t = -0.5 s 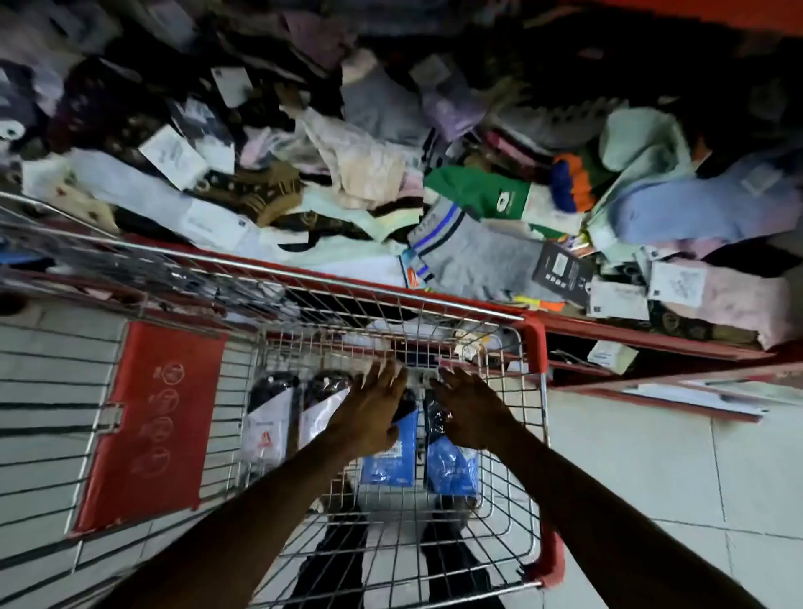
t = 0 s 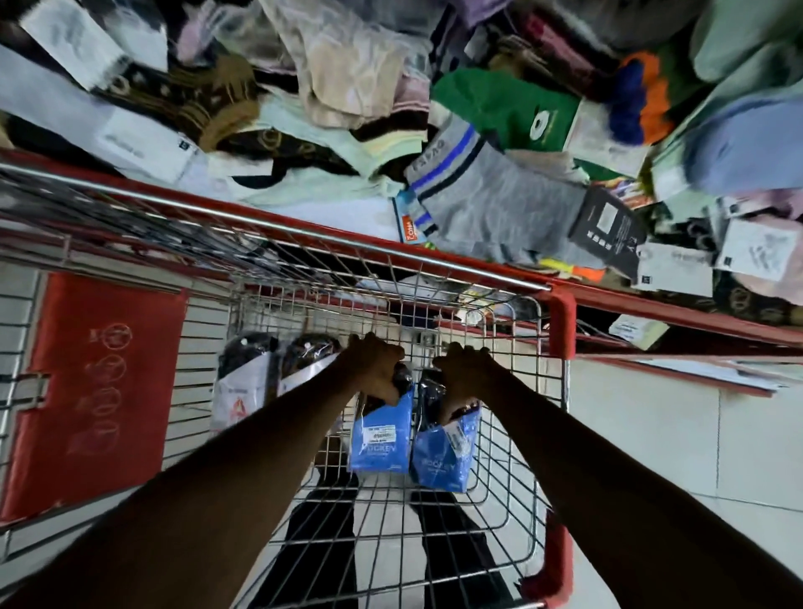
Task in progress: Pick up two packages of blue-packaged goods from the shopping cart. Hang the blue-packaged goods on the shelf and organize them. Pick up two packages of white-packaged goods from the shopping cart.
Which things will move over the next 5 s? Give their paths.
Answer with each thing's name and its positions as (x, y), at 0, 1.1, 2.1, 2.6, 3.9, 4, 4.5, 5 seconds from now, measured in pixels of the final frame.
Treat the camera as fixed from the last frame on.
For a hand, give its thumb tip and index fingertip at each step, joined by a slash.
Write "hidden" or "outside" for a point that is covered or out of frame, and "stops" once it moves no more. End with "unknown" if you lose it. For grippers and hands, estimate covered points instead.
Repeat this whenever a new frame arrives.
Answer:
blue and black sock package: (381, 423) (268, 448) hidden hidden hidden hidden hidden hidden
white Reebok sock package: (243, 389) (243, 389) (243, 389) (243, 389) (243, 389) (243, 389) (243, 389) (247, 407)
white Reebok sock package: (306, 370) (306, 370) (306, 370) (306, 370) (306, 370) (306, 370) (306, 370) (301, 398)
left hand: (395, 401)/(397, 358) (320, 398)/(364, 170) unknown
right hand: (442, 422)/(441, 369) (724, 402)/(750, 139) unknown

